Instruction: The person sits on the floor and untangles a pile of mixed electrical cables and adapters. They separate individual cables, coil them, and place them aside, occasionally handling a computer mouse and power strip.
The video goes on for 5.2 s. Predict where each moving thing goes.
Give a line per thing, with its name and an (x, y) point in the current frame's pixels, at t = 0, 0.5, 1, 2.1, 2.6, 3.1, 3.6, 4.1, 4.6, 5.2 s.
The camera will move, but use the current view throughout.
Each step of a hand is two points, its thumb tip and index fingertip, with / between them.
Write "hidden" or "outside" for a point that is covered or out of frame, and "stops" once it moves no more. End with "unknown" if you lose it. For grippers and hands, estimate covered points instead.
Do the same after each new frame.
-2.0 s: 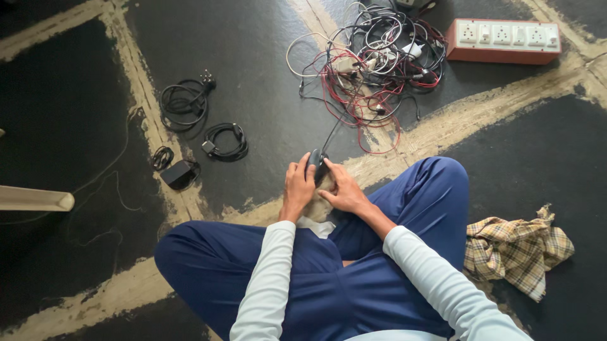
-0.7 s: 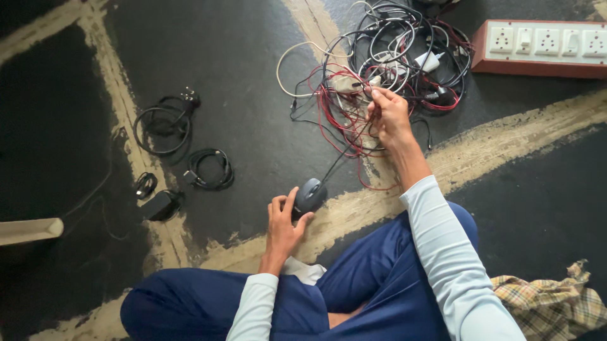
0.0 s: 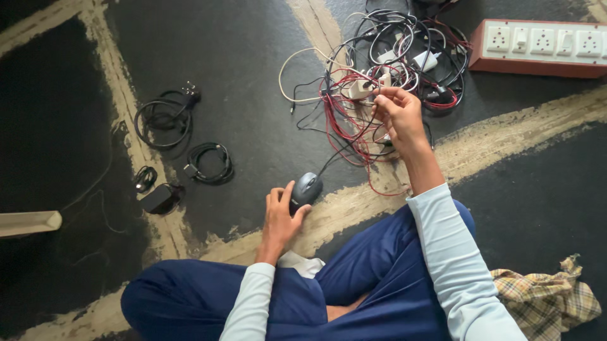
black wired computer mouse: (306, 190) (312, 164) stops
tangled bunch of cables and adapters: (381, 82) (384, 81) (396, 75) (387, 80) (387, 77) (381, 80) (378, 86) (375, 88) (369, 91) (363, 92)
left hand: (309, 208)/(293, 182) (359, 142)/(348, 114) (355, 79)/(355, 81) (338, 84)/(340, 81) (359, 111)/(357, 99) (360, 107)/(357, 105) (346, 98)/(343, 103) (339, 92)/(334, 99) (337, 103)/(337, 106) (331, 124)/(334, 128)
right hand: (379, 97)/(377, 91) (386, 109)/(369, 90) (372, 110)/(377, 98) (366, 117)/(368, 112) (366, 99)/(366, 96) (376, 102)/(373, 87) (387, 113)/(380, 108) (412, 117)/(406, 113) (392, 105)/(403, 99) (394, 92)/(395, 96)

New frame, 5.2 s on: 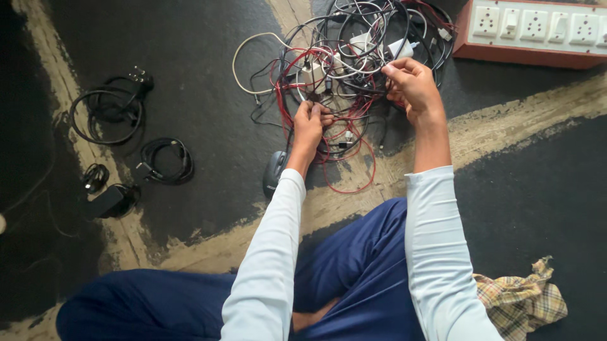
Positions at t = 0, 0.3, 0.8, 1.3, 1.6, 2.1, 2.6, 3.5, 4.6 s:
tangled bunch of cables and adapters: (349, 72) (350, 71) (357, 70) (358, 69) (358, 65) (357, 60) (363, 58) (365, 61) (367, 56)
left hand: (318, 104)/(322, 108) (318, 104)/(321, 105) (317, 102)/(322, 104) (319, 102)/(324, 105) (323, 103)/(326, 105) (337, 85)/(323, 97) (358, 69)/(353, 71) (372, 162)/(366, 156) (317, 49)/(321, 54)
right hand: (388, 67)/(389, 71) (399, 62)/(398, 69) (408, 64)/(401, 60) (397, 61)/(387, 63) (366, 80)/(360, 81) (361, 103)/(355, 102) (364, 120)/(358, 115) (363, 60)/(358, 59) (338, 101)/(332, 100)

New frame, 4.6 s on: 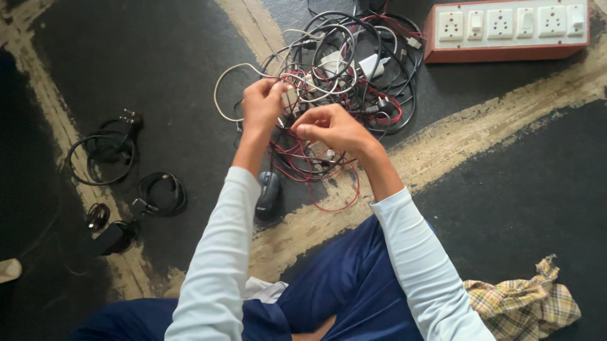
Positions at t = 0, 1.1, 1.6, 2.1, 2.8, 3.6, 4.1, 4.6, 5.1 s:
left hand: (280, 85)/(286, 88) (243, 145)/(254, 148) (283, 127)/(281, 120) (312, 135)/(301, 122) (310, 137)/(299, 123) stops
right hand: (302, 134)/(298, 132) (432, 88)/(440, 73) (410, 75)/(412, 63) (423, 58)/(424, 55) (424, 60)/(416, 62) (425, 72)/(418, 67) (414, 84)/(403, 78) (390, 89)/(391, 81) (381, 91)/(381, 81)

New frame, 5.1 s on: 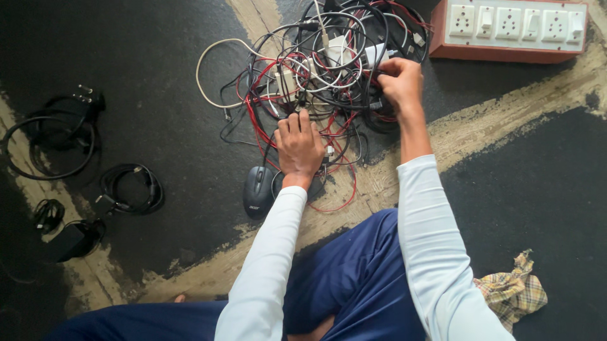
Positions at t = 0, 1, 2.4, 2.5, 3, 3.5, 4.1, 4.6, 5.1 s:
left hand: (315, 126)/(304, 110) (314, 127)/(303, 113) (312, 128)/(302, 113) (312, 129)/(302, 113) (312, 127)/(301, 111) (314, 124)/(303, 108) (400, 62)/(397, 44) (381, 53)/(376, 49) (376, 65)/(371, 61)
right hand: (382, 77)/(382, 66) (395, 56)/(412, 23) (424, 69)/(402, 54) (423, 68)/(403, 58) (504, 23)/(517, 9) (604, 56)/(589, 43) (477, 52)/(468, 51) (385, 64)/(394, 60) (382, 69)/(385, 61)

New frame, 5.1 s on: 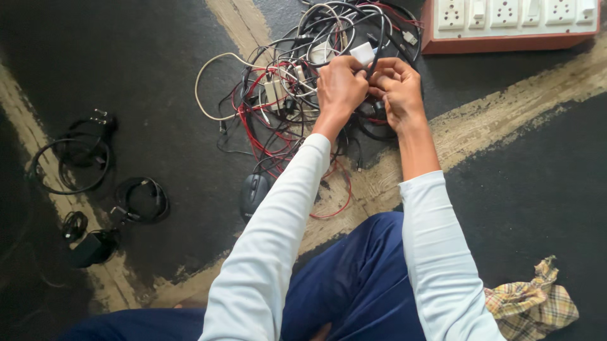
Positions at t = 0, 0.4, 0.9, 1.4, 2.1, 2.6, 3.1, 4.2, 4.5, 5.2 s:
black wired computer mouse: (253, 195) (253, 195) (253, 195) (253, 195) (253, 195) (253, 195) (253, 195) (253, 195) (278, 203) (239, 214)
tangled bunch of cables and adapters: (321, 83) (320, 80) (321, 81) (321, 78) (329, 79) (328, 79) (331, 76) stops
left hand: (365, 71)/(361, 67) (368, 68)/(368, 52) (328, 73)/(324, 64) (336, 102)/(331, 68) (296, 82)/(281, 80) (243, 62)/(253, 64) (159, 221)/(171, 217) (256, 237)/(238, 220) (291, 213)/(253, 190) (255, 229)/(225, 207)
right hand: (375, 73)/(377, 65) (379, 66)/(379, 57) (434, 48)/(441, 36) (398, 31)/(400, 24) (362, 36)/(363, 25) (440, 13)/(451, 4) (408, 82)/(418, 72) (315, 224)/(312, 219) (336, 207)/(334, 201) (344, 214)/(344, 210)

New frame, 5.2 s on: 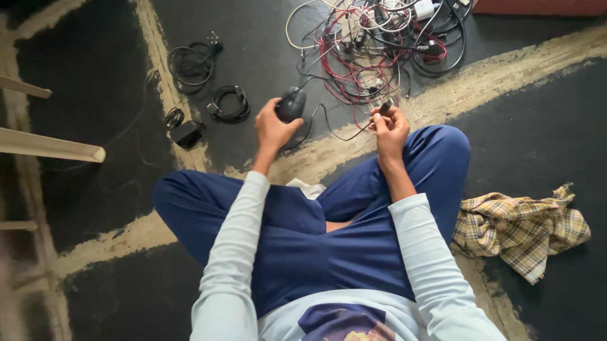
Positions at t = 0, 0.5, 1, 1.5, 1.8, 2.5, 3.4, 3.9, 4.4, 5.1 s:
black wired computer mouse: (290, 106) (261, 106) (281, 111) stops
tangled bunch of cables and adapters: (379, 34) (379, 34) (379, 34) (379, 34) (379, 34) (379, 34) (370, 40) (375, 47) (369, 49) (354, 39)
left hand: (300, 120)/(279, 100) (267, 121)/(248, 95) (281, 127)/(263, 101) (280, 125)/(260, 103) (279, 121)/(263, 109) (301, 127)/(299, 122) (330, 42)/(332, 41) (344, 19)/(338, 19) (300, 7)/(297, 9) (349, 52)/(350, 51)
right hand: (376, 114)/(377, 110) (363, 118)/(362, 113) (361, 117)/(362, 114) (353, 115)/(354, 112) (344, 117)/(345, 112) (338, 114)/(339, 111) (362, 86)/(371, 84) (365, 87)/(379, 85) (366, 92)/(377, 90) (366, 87)/(362, 83)

